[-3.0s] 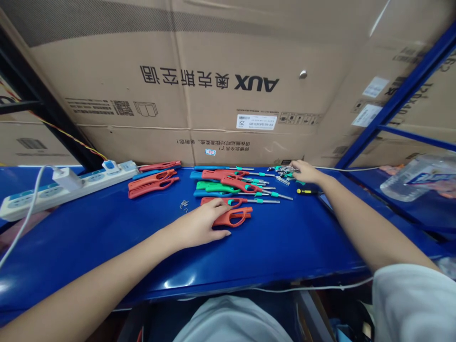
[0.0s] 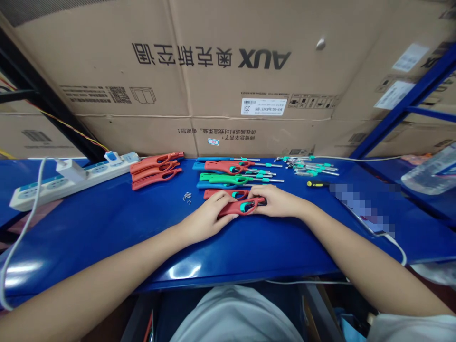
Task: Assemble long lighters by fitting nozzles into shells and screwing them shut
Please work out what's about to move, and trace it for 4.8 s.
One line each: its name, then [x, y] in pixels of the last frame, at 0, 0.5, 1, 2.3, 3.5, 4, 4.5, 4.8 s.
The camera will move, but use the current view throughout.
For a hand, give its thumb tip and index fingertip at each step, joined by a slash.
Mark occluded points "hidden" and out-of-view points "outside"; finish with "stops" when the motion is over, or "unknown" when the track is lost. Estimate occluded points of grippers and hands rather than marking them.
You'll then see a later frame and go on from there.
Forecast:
red lighter shell: [237, 207] [231, 197] [229, 204] [214, 179] [232, 225] [153, 159] [158, 153] [155, 159]
red lighter shell: [222, 194] [222, 194] [222, 194] [222, 194] [222, 194] [226, 208] [231, 214] [234, 213]
metal nozzle with teal trigger: [262, 204] [255, 199] [254, 200] [253, 193] [284, 161] hidden hidden hidden
metal nozzle with teal trigger: [268, 193] [268, 193] [268, 193] [268, 193] [268, 193] [258, 199] [264, 202] [265, 205]
left hand: [237, 214]/[240, 205] [233, 201]/[232, 193] [230, 210]/[229, 209] [226, 193]/[222, 192] [219, 224]/[234, 221] [157, 163]/[154, 158] [170, 149]/[167, 146] [228, 208]/[230, 195]
right hand: [247, 213]/[249, 206] [248, 199]/[255, 207] [247, 204]/[250, 207] [261, 185]/[263, 195] [272, 163]/[269, 163] [240, 214]/[240, 201] [246, 220]/[246, 205] [244, 222]/[247, 208]

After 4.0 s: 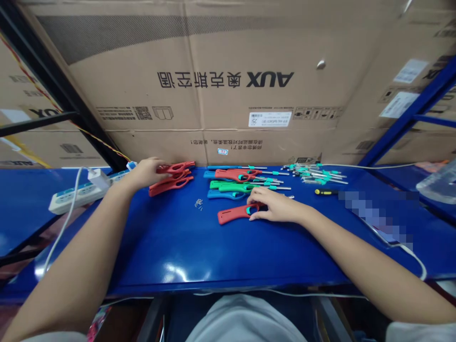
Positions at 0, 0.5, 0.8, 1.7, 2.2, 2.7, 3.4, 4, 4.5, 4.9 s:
red lighter shell: [237, 214] [242, 219] [245, 218] [242, 207] [240, 206] [219, 192] [224, 188] [224, 191] [234, 193] [237, 208]
metal nozzle with teal trigger: [267, 205] [272, 209] [273, 212] [260, 205] [259, 199] [268, 184] [252, 187] [252, 193] [248, 204] [255, 212]
left hand: [173, 172]/[170, 167] [185, 160]/[182, 156] [239, 214]/[240, 202] [246, 211]/[244, 202] [243, 216]/[240, 210] [226, 200]/[218, 202] [234, 193]/[232, 194] [236, 196]/[234, 194] [250, 211]/[246, 204] [243, 223]/[243, 205]
right hand: [250, 220]/[249, 208] [256, 227]/[255, 212] [254, 228]/[256, 215] [255, 207]/[256, 211] [257, 199]/[259, 203] [266, 186]/[271, 190] [261, 191]/[254, 193] [262, 190]/[257, 197] [247, 212]/[250, 211] [249, 221]/[256, 217]

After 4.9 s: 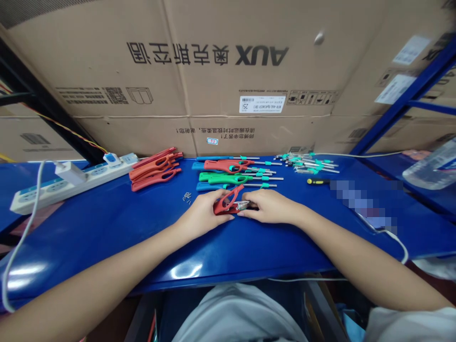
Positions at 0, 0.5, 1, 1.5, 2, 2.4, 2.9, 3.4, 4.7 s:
red lighter shell: [226, 201] [229, 202] [240, 212] [177, 160] [153, 158] [155, 158] [149, 162] stops
green lighter shell: [224, 178] [224, 178] [224, 178] [222, 179] [221, 224] [223, 223] [224, 218] [229, 203] [224, 201]
metal nozzle with teal trigger: [247, 204] [283, 151] [298, 156] hidden hidden hidden hidden hidden hidden
metal nozzle with teal trigger: hidden hidden [259, 179] [259, 179] [257, 212] [258, 214] [258, 213] [257, 197] [245, 192]
left hand: [233, 216]/[233, 198] [234, 216]/[236, 188] [232, 216]/[243, 205] [177, 169]/[181, 160] [149, 162]/[150, 157] [145, 166]/[153, 156] [202, 177]/[206, 172] [235, 212]/[234, 201] [226, 206]/[219, 208]
right hand: [240, 214]/[247, 209] [281, 156]/[283, 157] [296, 157]/[292, 150] [236, 187]/[237, 178] [243, 229]/[239, 211] [245, 229]/[244, 213] [242, 226]/[242, 210] [239, 210]/[239, 196] [244, 193]/[243, 198]

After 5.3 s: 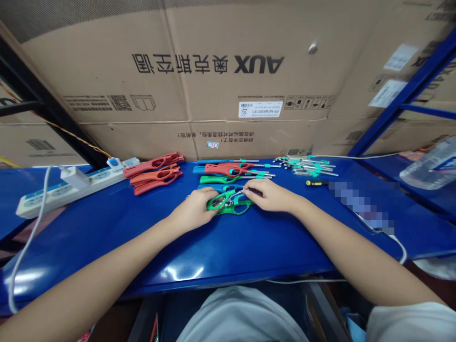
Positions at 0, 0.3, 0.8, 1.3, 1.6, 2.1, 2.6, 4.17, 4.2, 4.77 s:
green lighter shell: [221, 200] [217, 194] [216, 193] [221, 195] [217, 196] [214, 197] [215, 197] [212, 198] [212, 198] [223, 191]
metal nozzle with teal trigger: [245, 193] [248, 193] [258, 184] [243, 190] [238, 199] [235, 202] [234, 205] [234, 200] [234, 200] [288, 153]
left hand: [223, 206]/[218, 208] [222, 198]/[216, 201] [219, 199]/[215, 202] [230, 200]/[231, 187] [230, 201]/[228, 192] [233, 208]/[231, 196] [235, 210]/[231, 196] [237, 203]/[230, 195] [238, 205]/[229, 195] [227, 202]/[229, 194]
right hand: [244, 193]/[244, 198] [245, 191]/[249, 198] [255, 181]/[261, 190] [247, 197]/[242, 191] [239, 203]/[235, 200] [238, 208]/[240, 201] [238, 209]/[238, 210] [234, 203]/[232, 200] [233, 204]/[230, 201] [285, 156]/[285, 158]

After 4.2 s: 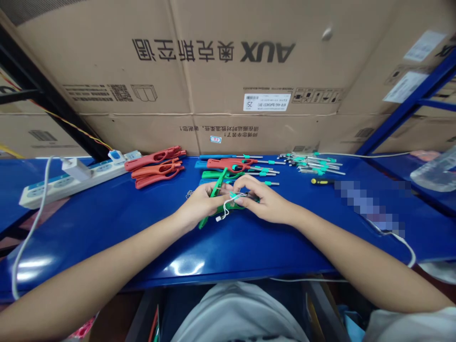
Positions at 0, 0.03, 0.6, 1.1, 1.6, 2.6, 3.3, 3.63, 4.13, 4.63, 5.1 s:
green lighter shell: [214, 194] [215, 194] [224, 187] [232, 205] [170, 180] [158, 162] [151, 164] stops
blue lighter shell: [212, 186] [212, 186] [212, 186] [212, 186] [220, 191] [227, 221] [236, 214] [237, 208] [237, 196] [221, 190] [206, 184]
metal nozzle with teal trigger: [237, 197] [237, 196] [293, 150] [301, 156] hidden hidden hidden hidden hidden hidden hidden
metal nozzle with teal trigger: hidden hidden [263, 183] [263, 183] [259, 188] [266, 207] [265, 211] [264, 204] [261, 191] [251, 191] [262, 176]
left hand: [240, 200]/[232, 191] [241, 201]/[232, 191] [229, 198]/[231, 190] [232, 211]/[235, 200] [168, 188]/[176, 180] [153, 162]/[157, 160] [236, 222]/[241, 211] [237, 215]/[241, 206] [237, 205]/[236, 196] [231, 199]/[228, 186] [218, 189]/[212, 190]
right hand: [236, 200]/[234, 196] [235, 201]/[233, 197] [291, 153]/[290, 154] [298, 158]/[291, 153] [255, 189]/[245, 190] [244, 226]/[244, 210] [243, 226]/[245, 212] [244, 220]/[243, 202] [250, 200]/[249, 198] [249, 190]/[252, 192] [262, 179]/[267, 180]

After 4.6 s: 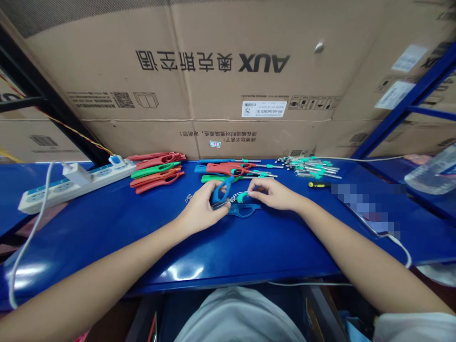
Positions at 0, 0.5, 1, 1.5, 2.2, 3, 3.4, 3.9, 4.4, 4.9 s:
blue lighter shell: [220, 195] [205, 188] [226, 189] [238, 210] [229, 213] [157, 159] [153, 163] stops
red lighter shell: [224, 168] [224, 168] [224, 168] [224, 168] [222, 165] [225, 214] [235, 217] [237, 214] [235, 201] [222, 187]
metal nozzle with teal trigger: [249, 195] [260, 180] [250, 198] [311, 159] hidden hidden hidden hidden hidden hidden
metal nozzle with teal trigger: hidden hidden hidden [260, 166] [260, 166] [260, 204] [262, 213] [263, 211] [258, 195] [249, 192]
left hand: [230, 203]/[227, 190] [218, 193]/[211, 194] [242, 204]/[242, 195] [231, 211]/[238, 204] [218, 214]/[224, 207] [166, 165]/[167, 155] [236, 223]/[238, 214] [239, 220]/[240, 211] [237, 207]/[235, 200] [233, 206]/[226, 194]
right hand: [248, 194]/[251, 196] [260, 183]/[265, 184] [251, 196]/[252, 196] [305, 156]/[307, 159] [231, 175]/[232, 168] [244, 219]/[242, 210] [245, 226]/[246, 214] [246, 225]/[247, 211] [248, 198]/[249, 201] [247, 192]/[251, 197]

